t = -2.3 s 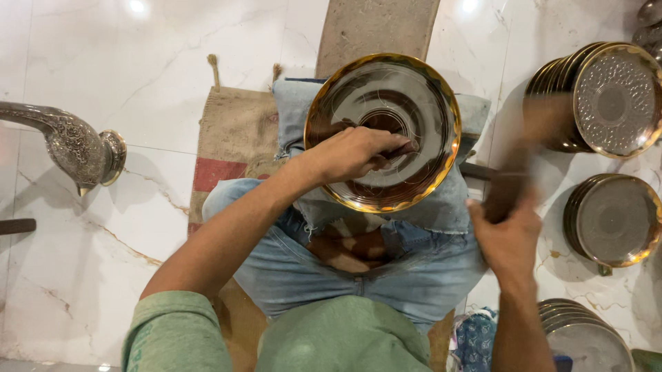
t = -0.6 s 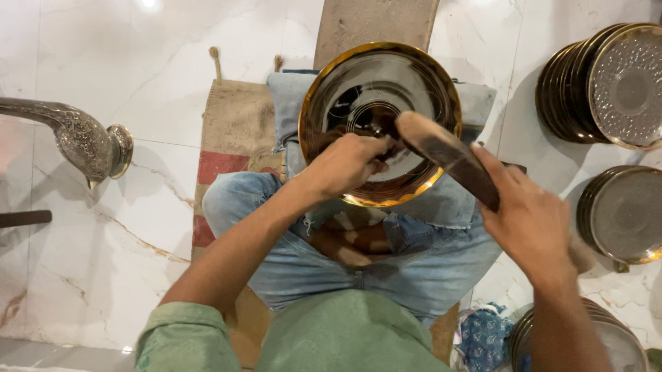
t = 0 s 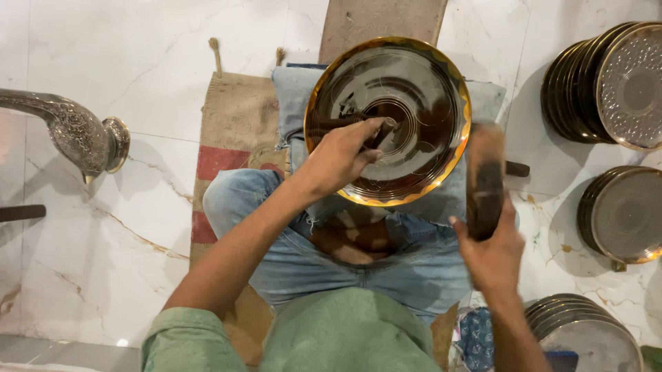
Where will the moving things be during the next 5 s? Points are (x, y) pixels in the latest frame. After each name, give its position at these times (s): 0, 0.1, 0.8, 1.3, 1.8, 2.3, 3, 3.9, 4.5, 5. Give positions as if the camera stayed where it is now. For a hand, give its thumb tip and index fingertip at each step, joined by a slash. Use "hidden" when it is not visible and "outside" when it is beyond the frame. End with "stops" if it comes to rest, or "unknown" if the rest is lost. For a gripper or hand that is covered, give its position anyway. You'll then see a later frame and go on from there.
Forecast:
long wooden mallet stick: (484, 196) (503, 179) (434, 117) (435, 173) (456, 165) (509, 224) (445, 280) (466, 159) (483, 141) (483, 252)
small metal chisel: (379, 134) (382, 137) (349, 140) (345, 142) (342, 144) (387, 141) (412, 202) (351, 154) (375, 154) (408, 197)
glossy black plate with gold scalloped rim: (388, 122) (388, 121) (380, 121) (380, 120) (386, 120) (376, 120) (375, 129) stops
left hand: (383, 155)/(390, 119) (380, 153)/(387, 120) (358, 153)/(349, 133) (344, 174)/(338, 154) (363, 140)/(350, 133) (396, 160)/(402, 130) (395, 209)/(429, 204) (368, 164)/(354, 143) (382, 171)/(387, 146) (394, 210)/(420, 197)
right hand: (455, 222)/(507, 188) (466, 201)/(525, 163) (456, 148)/(419, 86) (418, 176)/(347, 141) (425, 186)/(476, 143) (455, 225)/(508, 213) (433, 290)/(451, 273) (461, 187)/(468, 124) (480, 170)/(484, 104) (445, 256)/(490, 244)

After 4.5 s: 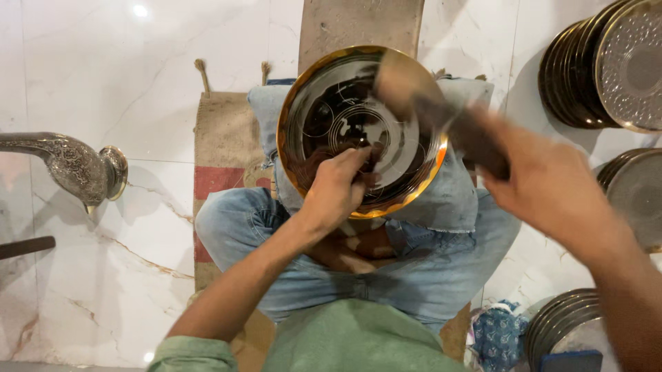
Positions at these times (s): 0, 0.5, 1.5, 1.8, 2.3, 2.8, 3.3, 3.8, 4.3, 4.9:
long wooden mallet stick: (476, 139) (491, 252) (503, 222) (488, 197) (422, 75) (492, 171) (484, 253) (520, 249) (488, 184) (445, 118)
small metal chisel: (367, 161) (405, 202) (405, 191) (367, 150) (335, 167) (369, 166) (400, 202) (409, 187) (387, 164) (334, 174)
left hand: (376, 177)/(379, 152) (392, 216)/(419, 201) (397, 203)/(421, 186) (379, 166)/(376, 140) (354, 171)/(338, 163) (375, 178)/(378, 158) (388, 213)/(413, 202) (398, 202)/(426, 184) (383, 181)/(396, 158) (353, 174)/(334, 164)
right hand: (475, 170)/(472, 101) (451, 258)/(497, 242) (463, 246)/(511, 217) (467, 231)/(507, 178) (412, 124)/(433, 20) (496, 189)/(461, 132) (445, 262)/(496, 245) (475, 252)/(530, 233) (475, 208)/(508, 152) (439, 140)/(406, 67)

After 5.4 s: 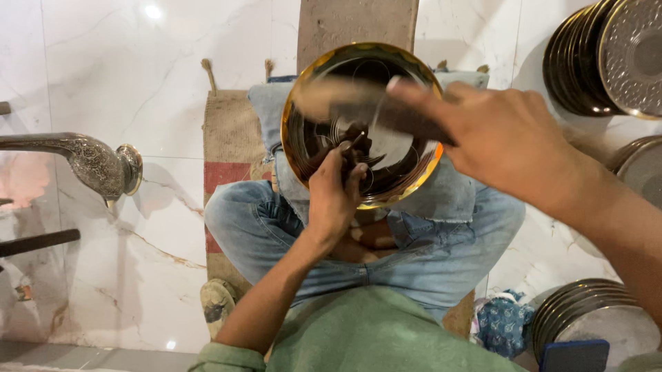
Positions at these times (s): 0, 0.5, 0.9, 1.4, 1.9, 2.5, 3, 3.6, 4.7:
long wooden mallet stick: (445, 122) (477, 186) (468, 240) (539, 229) (491, 171) (475, 125) (496, 131) (503, 167) (496, 195)
small metal chisel: (348, 157) (392, 169) (400, 172) (411, 176) (395, 156) (343, 165) (352, 162) (394, 165) (414, 160)
left hand: (360, 168)/(349, 151) (391, 186)/(404, 163) (401, 186)/(423, 167) (399, 189)/(430, 167) (389, 171)/(404, 146) (361, 164)/(343, 154) (362, 162)/(355, 151) (392, 179)/(400, 161) (399, 175)/(427, 154)
right hand: (450, 136)/(399, 89) (477, 208)/(491, 162) (451, 262)/(486, 235) (486, 242)/(555, 216) (486, 198)/(513, 143) (460, 137)/(405, 86) (451, 140)/(384, 94) (486, 206)/(498, 157) (471, 220)/(512, 181)

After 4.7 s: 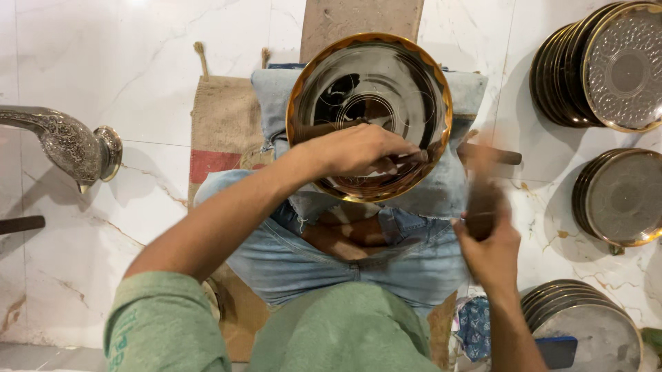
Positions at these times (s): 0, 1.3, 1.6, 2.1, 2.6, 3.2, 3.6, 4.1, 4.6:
long wooden mallet stick: (482, 196) (495, 120) (491, 137) (499, 131) (513, 193) (483, 193) (470, 114) (496, 159) (501, 126)
small metal chisel: (408, 158) (338, 161) (352, 141) (385, 144) (392, 133) (411, 157) (365, 132) (336, 160) (336, 162)
left hand: (392, 173)/(421, 153) (355, 154)/(339, 146) (366, 150)/(358, 134) (385, 160)/(392, 139) (392, 154)/(404, 125) (392, 165)/(423, 148) (374, 147)/(372, 122) (350, 152)/(337, 143) (353, 149)/(332, 138)
right hand: (457, 221)/(498, 184) (443, 135)/(372, 92) (463, 150)/(416, 87) (486, 180)/(483, 128) (469, 224)/(526, 196) (461, 212)/(500, 185) (488, 163)/(467, 99) (442, 146)/(369, 110) (430, 132)/(356, 97)

